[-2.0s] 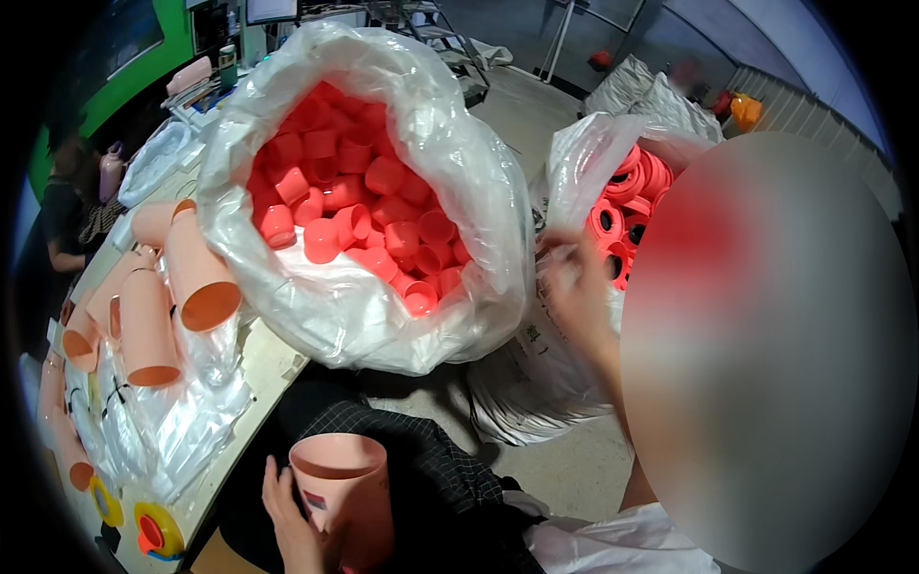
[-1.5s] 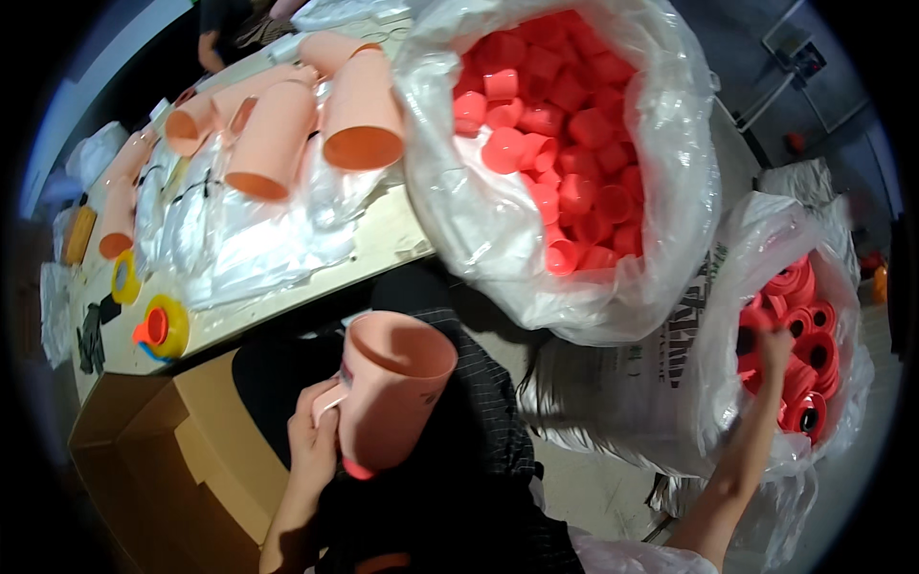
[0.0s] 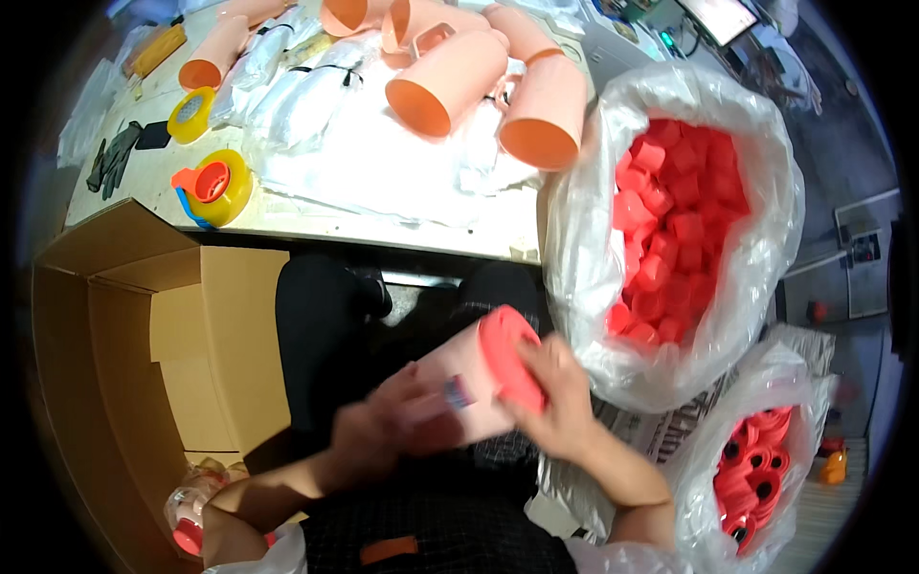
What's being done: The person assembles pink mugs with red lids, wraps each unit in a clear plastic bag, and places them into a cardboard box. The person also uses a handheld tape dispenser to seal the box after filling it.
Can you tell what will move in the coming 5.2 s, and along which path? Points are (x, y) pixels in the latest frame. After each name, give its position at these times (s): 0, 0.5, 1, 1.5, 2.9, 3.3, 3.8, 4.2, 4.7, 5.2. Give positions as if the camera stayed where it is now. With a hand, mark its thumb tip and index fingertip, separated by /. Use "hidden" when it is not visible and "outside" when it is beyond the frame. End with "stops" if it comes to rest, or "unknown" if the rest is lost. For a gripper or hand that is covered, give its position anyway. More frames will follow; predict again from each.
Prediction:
pink mug body: (442, 393) (443, 383) (437, 387) (437, 387) (254, 492) hidden hidden hidden hidden hidden
clear plastic bag: hidden (380, 178) (450, 224) (490, 263) (250, 477) hidden hidden hidden hidden hidden
pink mug body: (448, 80) (448, 80) (448, 80) (448, 80) (448, 80) (389, 151) (322, 252) (403, 292) (411, 345) (430, 411)
red cup-shaped lid: hidden hidden hidden hidden hidden hidden hidden (643, 276) (545, 360) (353, 466)
left hand: (408, 419)/(406, 366) (396, 189)/(392, 186) (457, 209)/(470, 233) (475, 268)/(463, 266) (224, 468)/(218, 463) (198, 370)/(208, 350) (256, 291)/(259, 271) (315, 298)/(332, 275) (298, 351)/(318, 338) (429, 389)/(436, 362)
right hand: (499, 412)/(509, 354) (497, 312)/(479, 305) (491, 259)/(491, 253) (580, 275)/(584, 278) (398, 314)/(398, 289) (374, 213)/(377, 184) (607, 281)/(625, 268) (623, 279)/(644, 271) (564, 362)/(561, 321) (747, 413)/(759, 401)

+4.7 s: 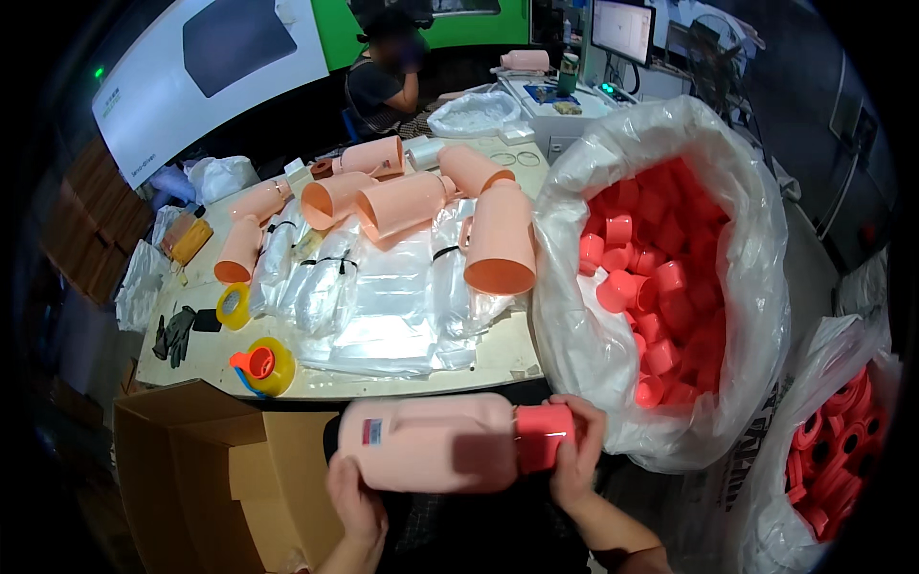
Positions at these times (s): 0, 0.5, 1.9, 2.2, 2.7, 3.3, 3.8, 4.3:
pink mug body: (428, 443) (465, 495) (455, 475) (471, 487) (455, 506) (484, 517) (469, 502) (472, 483)
red cup-shaped lid: (543, 436) (398, 548) hidden hidden hidden (402, 523) (395, 512) (406, 499)
red ring base: hidden hidden (567, 460) (578, 439) (504, 470) (554, 496) (533, 476) (533, 466)
left hand: (348, 459)/(363, 448) (462, 482)/(461, 457) (407, 488)/(407, 466) (418, 500)/(423, 482) (425, 510)/(433, 491) (451, 548)/(455, 521) (416, 552)/(419, 532) (415, 335)/(410, 337)
right hand: (567, 435)/(565, 400) (811, 406)/(820, 386) (582, 454)/(601, 436) (567, 456)/(583, 425) (504, 522)/(501, 468) (534, 436)/(514, 461) (517, 450)/(503, 438) (481, 408)/(479, 414)

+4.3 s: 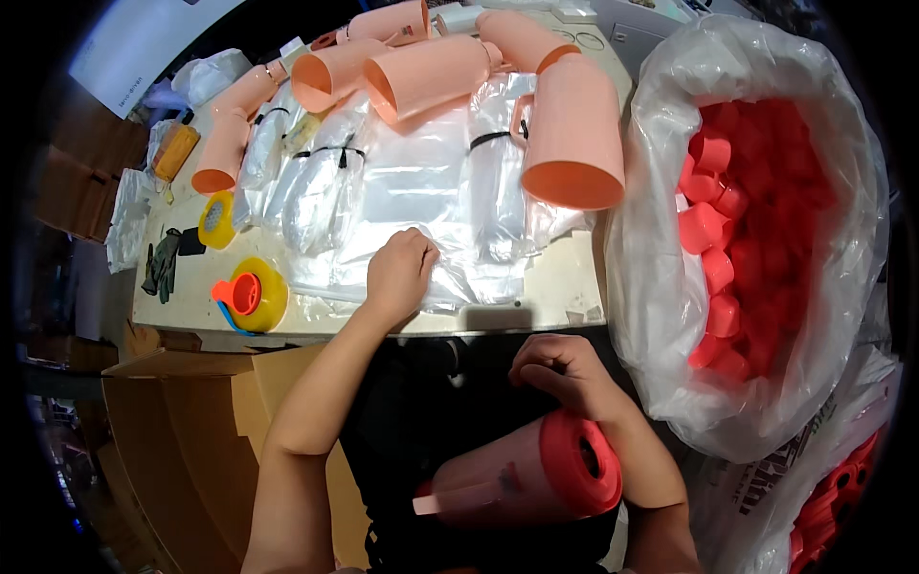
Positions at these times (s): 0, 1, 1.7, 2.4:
pink mug body: (505, 475) (492, 486) (266, 466) hidden
red cup-shaped lid: (424, 495) (417, 524) (267, 523) hidden
red ring base: (582, 461) (558, 444) (257, 421) hidden
clear plastic bag: (412, 222) (549, 414) (267, 462) hidden
pink mug body: (573, 133) (573, 133) (573, 133) (482, 243)
left hand: (434, 252)/(429, 255) (486, 427)/(474, 383) (242, 493)/(249, 484) (250, 454)/(230, 435)
right hand: (523, 373)/(520, 381) (611, 433)/(606, 426) (412, 543)/(375, 507) (481, 272)/(476, 246)

